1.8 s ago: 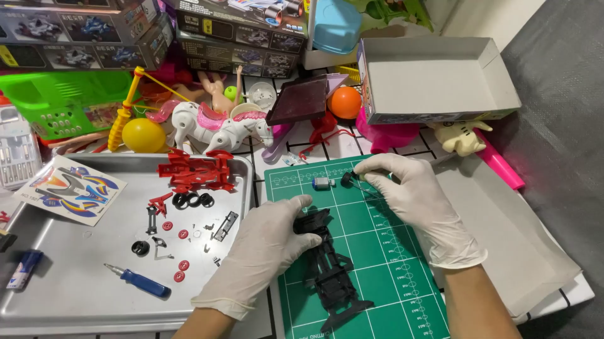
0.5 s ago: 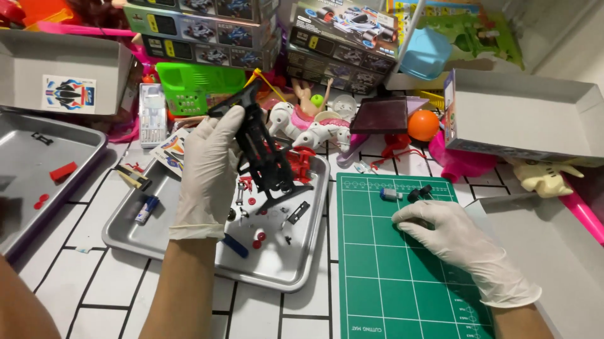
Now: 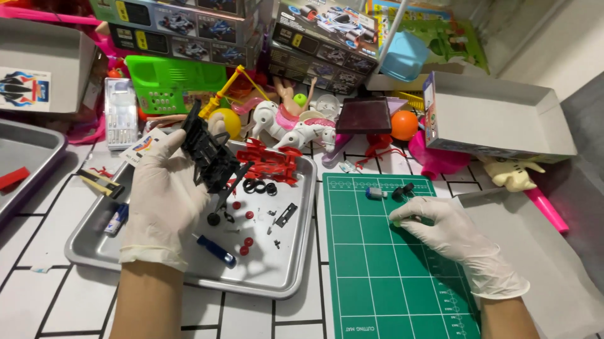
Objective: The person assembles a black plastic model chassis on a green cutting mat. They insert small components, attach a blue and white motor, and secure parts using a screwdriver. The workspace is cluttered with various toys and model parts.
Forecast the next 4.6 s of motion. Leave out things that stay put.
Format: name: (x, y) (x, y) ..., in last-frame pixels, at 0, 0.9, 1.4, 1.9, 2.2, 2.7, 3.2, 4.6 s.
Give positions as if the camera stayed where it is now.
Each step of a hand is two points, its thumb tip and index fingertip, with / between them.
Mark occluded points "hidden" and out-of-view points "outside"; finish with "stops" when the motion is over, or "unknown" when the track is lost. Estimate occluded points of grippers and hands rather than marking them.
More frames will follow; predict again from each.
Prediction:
black plastic model chassis: (211, 157) (207, 158) (190, 153) (203, 153) (212, 156) (203, 153) (205, 153) (363, 221)
small light green gear: (395, 223) (400, 236) stops
small metal contact strip: (269, 229) (269, 229) (269, 229) (269, 229) (269, 224) (268, 215) (267, 207) (399, 210)
left hand: (184, 132)/(206, 117) (171, 125)/(181, 119) (150, 126)/(168, 118) (162, 122)/(183, 116) (174, 122)/(200, 117) (165, 120)/(189, 114) (168, 122)/(191, 116) (356, 168)/(370, 184)
right hand: (396, 226)/(390, 220) (395, 229)/(389, 220) (274, 213)/(273, 205) (276, 208)/(269, 207) (276, 207)/(272, 206) (281, 201)/(276, 202) (278, 201)/(269, 202) (402, 212)/(401, 203)

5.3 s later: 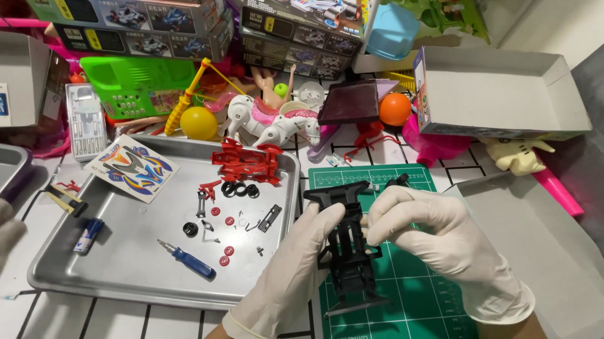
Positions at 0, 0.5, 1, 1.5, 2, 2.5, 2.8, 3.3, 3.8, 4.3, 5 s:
black plastic model chassis: (348, 250) (348, 251) (340, 247) (338, 246) (339, 245) (333, 239) (338, 243) (335, 242) (337, 247) (342, 246) (344, 250)
small metal contact strip: (366, 239) (360, 235) (363, 229) (361, 226) (359, 227) (368, 230) (370, 237) (364, 227) (365, 229) (352, 266) (343, 261)
left hand: (340, 205)/(314, 206) (341, 212)/(317, 208) (359, 228)/(349, 201) (360, 228)/(350, 201) (341, 206)/(350, 207) (366, 227)/(360, 210) (372, 236)/(368, 220) (356, 226)/(354, 199) (361, 228)/(357, 200) (317, 190)/(359, 204) (318, 190)/(359, 209)
right hand: (384, 232)/(373, 243) (370, 241)/(363, 231) (365, 227)/(360, 209) (367, 230)/(358, 215) (369, 226)/(362, 223) (367, 233)/(374, 224) (364, 237)/(378, 222) (373, 236)/(376, 219) (367, 228)/(372, 213) (357, 264)/(357, 254) (353, 258)/(349, 257)

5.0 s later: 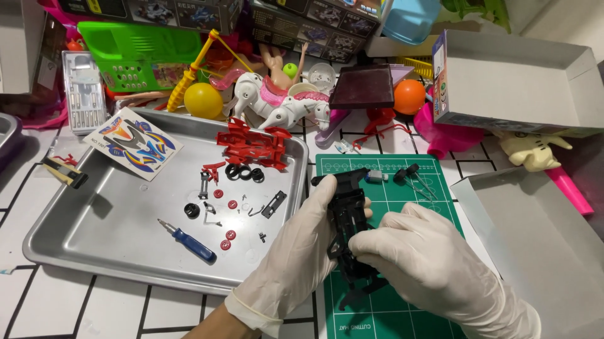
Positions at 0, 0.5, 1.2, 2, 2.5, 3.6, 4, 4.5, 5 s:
black plastic model chassis: (351, 237) (347, 226) (349, 232) (349, 232) (350, 233) (349, 232) (347, 232) (259, 171) (155, 145)
left hand: (327, 175)/(367, 196) (320, 171)/(355, 180) (321, 171)/(361, 189) (321, 174)/(369, 195) (321, 173)/(367, 192) (321, 174)/(365, 189) (319, 172)/(363, 190) (202, 117)/(262, 111) (61, 104)/(100, 83)
right hand: (361, 246)/(357, 245) (373, 227)/(352, 233) (360, 240)/(360, 217) (349, 243)/(347, 223) (354, 242)/(349, 225) (353, 244)/(340, 224) (356, 247)/(348, 221) (424, 173)/(428, 154) (391, 181)/(389, 154)

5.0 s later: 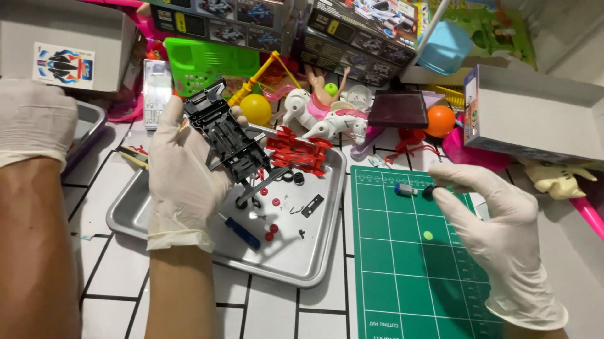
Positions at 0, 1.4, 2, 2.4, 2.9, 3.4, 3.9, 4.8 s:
black plastic model chassis: (232, 143) (224, 135) (366, 229) (375, 253) (382, 252) (376, 250) (371, 243) (376, 236)
bent metal contact strip: hidden (267, 223) (461, 198) (451, 206) (445, 209) (433, 218) (426, 206) (429, 203)
left hand: (178, 103)/(195, 88) (176, 100)/(206, 95) (363, 176)/(376, 188) (394, 210)/(347, 212) (403, 221)/(399, 221) (406, 227)/(400, 219) (400, 221)/(393, 219) (350, 178)/(394, 207)
right hand: (436, 192)/(436, 168) (289, 216)/(286, 211) (435, 203)/(439, 197) (424, 220)/(427, 218) (427, 218)/(426, 218) (414, 219)/(414, 215) (429, 224)/(430, 209) (418, 229)/(424, 222)

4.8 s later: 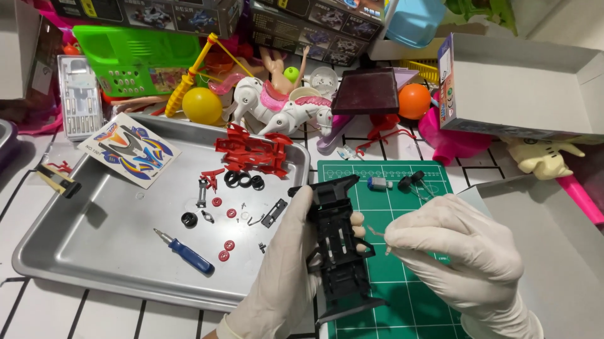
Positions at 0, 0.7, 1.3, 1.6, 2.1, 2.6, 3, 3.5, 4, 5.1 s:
bent metal contact strip: (379, 236) (361, 257) (350, 258) (349, 265) (351, 272) (357, 273) (355, 275) (356, 277) (352, 276) (344, 278)
left hand: (305, 184)/(360, 212) (298, 190)/(359, 208) (292, 190)/(353, 209) (288, 190)/(351, 206) (300, 196)/(359, 204) (311, 197)/(366, 208) (310, 199)/(364, 207) (316, 197)/(365, 208) stops
right hand: (385, 243)/(390, 236) (370, 256)/(367, 251) (353, 251)/(354, 251) (354, 261)/(352, 257) (359, 276)/(354, 262) (365, 279)/(358, 266) (360, 280)/(360, 268) (361, 283)/(359, 270) (358, 285)/(352, 268) (353, 283)/(343, 270)

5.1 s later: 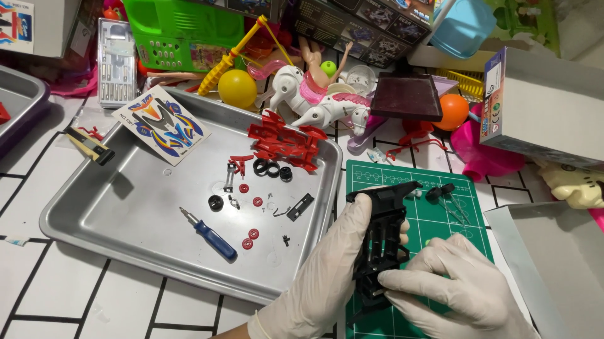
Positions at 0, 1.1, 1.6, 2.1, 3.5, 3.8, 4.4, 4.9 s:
black plastic model chassis: (380, 250) (391, 259) (385, 258) (381, 258) (376, 248) (375, 248) (370, 243) (368, 242)
bent metal contact strip: (377, 282) hidden (379, 290) (379, 285) (374, 275) (373, 275) (370, 270) (370, 270)
left hand: (360, 194)/(402, 213) (381, 203)/(419, 227) (371, 200)/(410, 219) (357, 193)/(403, 223) (347, 185)/(398, 216) (345, 185)/(396, 214) (338, 181)/(389, 210) (331, 181)/(385, 201)
right hand: (385, 289)/(378, 274) (388, 300)/(382, 296) (382, 294)/(383, 287) (408, 282)/(410, 253) (393, 285)/(388, 245) (392, 286)/(383, 250) (390, 281)/(380, 256) (395, 281)/(390, 241)

